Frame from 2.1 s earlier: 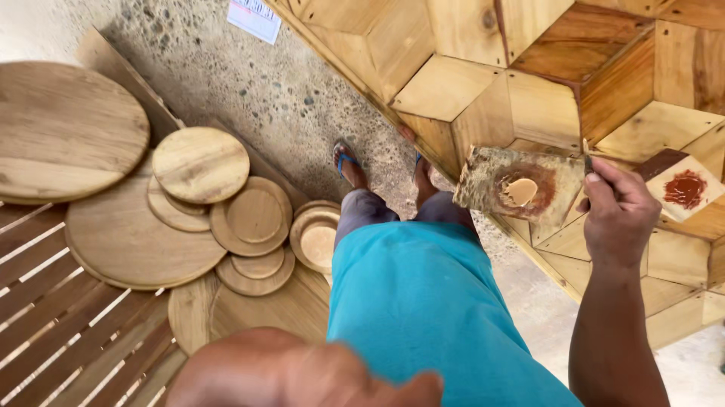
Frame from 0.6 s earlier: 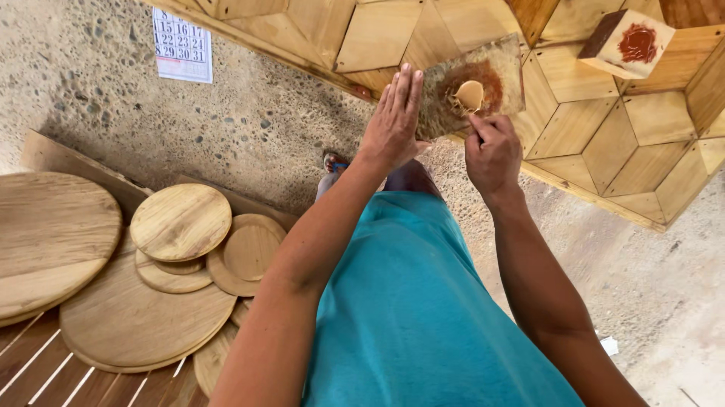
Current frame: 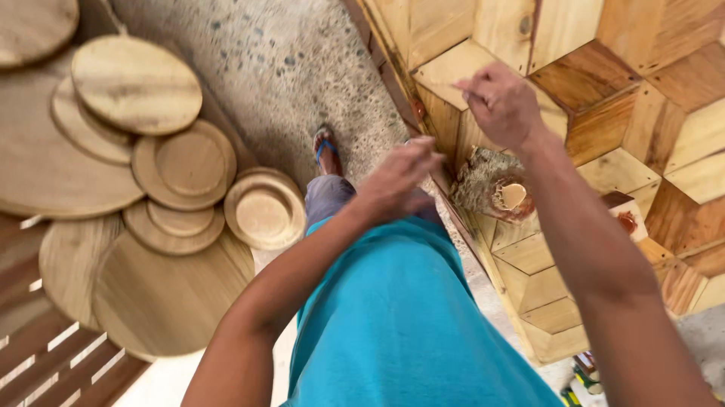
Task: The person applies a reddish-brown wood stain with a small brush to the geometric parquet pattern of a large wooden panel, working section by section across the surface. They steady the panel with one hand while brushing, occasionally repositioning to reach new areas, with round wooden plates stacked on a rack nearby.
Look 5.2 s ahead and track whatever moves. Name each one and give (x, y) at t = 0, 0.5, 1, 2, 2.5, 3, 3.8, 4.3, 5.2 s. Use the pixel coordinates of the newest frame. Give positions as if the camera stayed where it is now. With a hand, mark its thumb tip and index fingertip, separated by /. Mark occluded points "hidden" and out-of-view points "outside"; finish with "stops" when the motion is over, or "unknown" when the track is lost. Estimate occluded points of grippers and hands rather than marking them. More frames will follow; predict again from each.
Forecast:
thin metal putty knife: (480, 99) (505, 53) (490, 58) (526, 34) (532, 33) (462, 73) (427, 105) (439, 95) (478, 69)
left hand: (424, 205)/(433, 159) (319, 301)/(291, 296) (320, 305)/(293, 302) (316, 310)/(293, 307) (316, 308)/(293, 304) (294, 289)/(273, 284) (274, 293)/(257, 287) (276, 291)/(260, 283) (280, 287)/(263, 278)
right hand: (468, 92)/(458, 86) (469, 63)/(454, 65) (455, 65)/(444, 72) (487, 45)/(472, 53) (491, 43)/(477, 53) (459, 77)/(455, 71) (425, 105)/(419, 95) (438, 93)/(433, 88) (478, 71)/(470, 60)

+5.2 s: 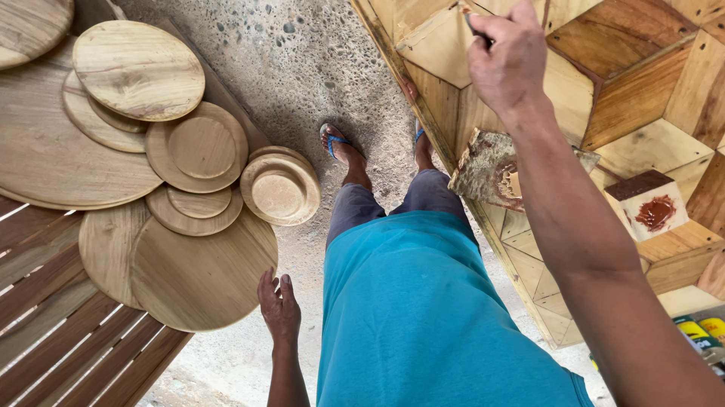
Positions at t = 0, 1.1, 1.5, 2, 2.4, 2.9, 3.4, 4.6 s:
thin metal putty knife: (480, 34) (434, 77) (419, 78) (435, 71) (462, 55) (442, 68) (454, 63) (498, 220)
left hand: (286, 277)/(271, 268) (284, 274)/(270, 265) (285, 277)/(272, 268) (285, 275)/(273, 265) (286, 276)/(273, 266) (284, 276)/(272, 266) (286, 276)/(274, 266) (263, 216)/(258, 217)
right hand: (480, 37)/(471, 24) (427, 72)/(422, 63) (416, 79)/(410, 69) (430, 67)/(426, 58) (456, 55)/(454, 45) (436, 68)/(435, 58) (448, 60)/(445, 51) (496, 216)/(498, 202)

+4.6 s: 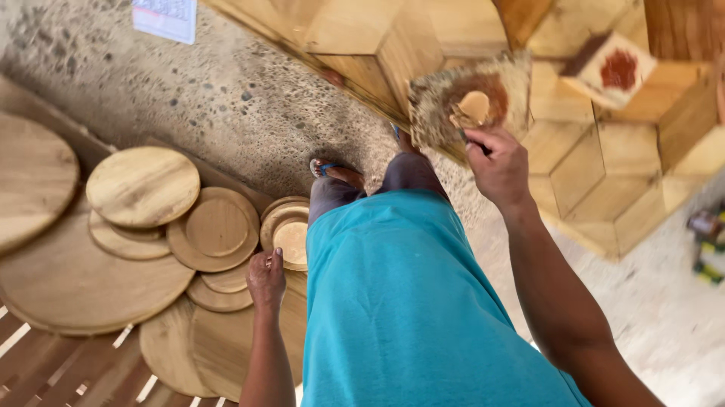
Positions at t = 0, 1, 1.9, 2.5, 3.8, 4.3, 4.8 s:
thin metal putty knife: (476, 144) outside (367, 1) (364, 5) (378, 43) (370, 17) (357, 25)
left hand: (278, 249)/(276, 253) (363, 307)/(363, 311) (338, 291)/(339, 295) (219, 257)/(221, 262) (211, 258)/(213, 262) stops
right hand: (471, 141)/(467, 128) outside (371, 2)/outside (360, 3)/outside (346, 24)/(342, 19) (368, 15)/(363, 7) (354, 18)/(343, 15)

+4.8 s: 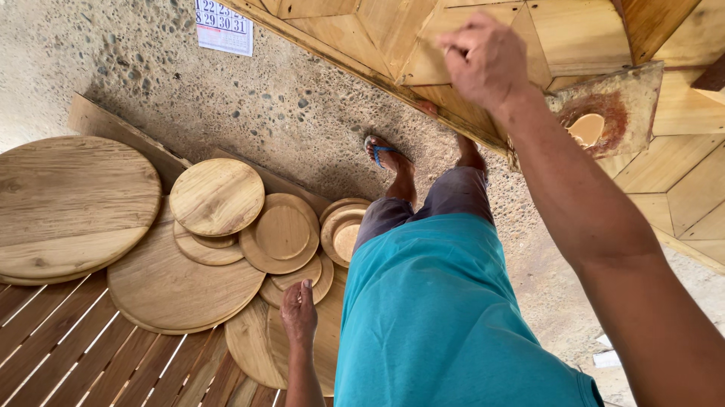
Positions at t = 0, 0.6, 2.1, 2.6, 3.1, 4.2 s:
thin metal putty knife: (460, 51) (456, 78) (453, 114) (467, 108) (454, 94) (470, 106)
right hand: (457, 44)/(444, 41) (445, 66)/(439, 62) (437, 110)/(430, 103) (437, 97)/(431, 87) (448, 96)/(440, 86) (435, 95)/(432, 89)

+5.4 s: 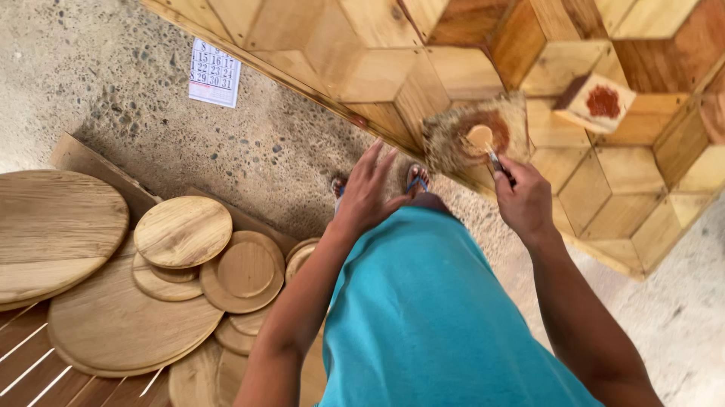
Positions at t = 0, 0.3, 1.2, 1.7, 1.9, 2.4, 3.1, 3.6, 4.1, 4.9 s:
thin metal putty knife: (500, 167) (496, 174) (508, 164) (446, 119) (404, 90) (427, 69) (425, 64) (438, 61) (452, 58) (451, 69)
left hand: (403, 201)/(388, 152) (440, 189)/(438, 117) (448, 183)/(453, 116) (253, 95)/(268, 89) (256, 68)/(271, 68) (293, 96)/(272, 103) (261, 85)/(272, 101) (297, 106)/(277, 114) (261, 82)/(272, 90) (250, 91)/(263, 85)
right hand: (498, 173)/(501, 157) (496, 180)/(492, 170) (504, 169)/(502, 158) (444, 121)/(442, 108) (403, 91)/(400, 77) (398, 62)/(394, 61) (398, 63)/(389, 62) (411, 61)/(399, 62) (421, 60)/(410, 63) (431, 68)/(423, 66)

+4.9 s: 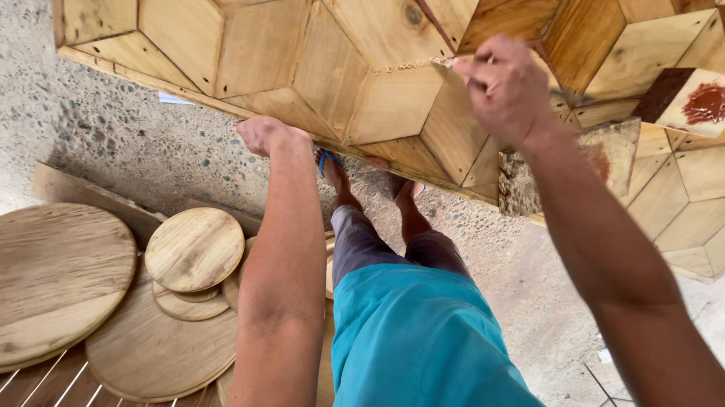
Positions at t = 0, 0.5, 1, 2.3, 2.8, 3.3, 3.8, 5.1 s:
thin metal putty knife: (498, 78) (438, 95) (391, 105) (383, 110) (392, 107) (400, 106) (381, 116) (377, 111)
left hand: (236, 126)/(250, 111) (276, 115)/(268, 129) (293, 140)/(271, 144) (262, 121)/(262, 123) (235, 129)/(254, 118) (238, 129)/(259, 119) (238, 131)/(263, 123) (240, 127)/(265, 115)
right hand: (470, 78)/(457, 74) (431, 99)/(432, 82) (383, 107)/(384, 98) (383, 114)/(379, 103) (385, 109)/(383, 98) (395, 111)/(393, 98) (381, 115)/(377, 106) (380, 116)/(375, 106)

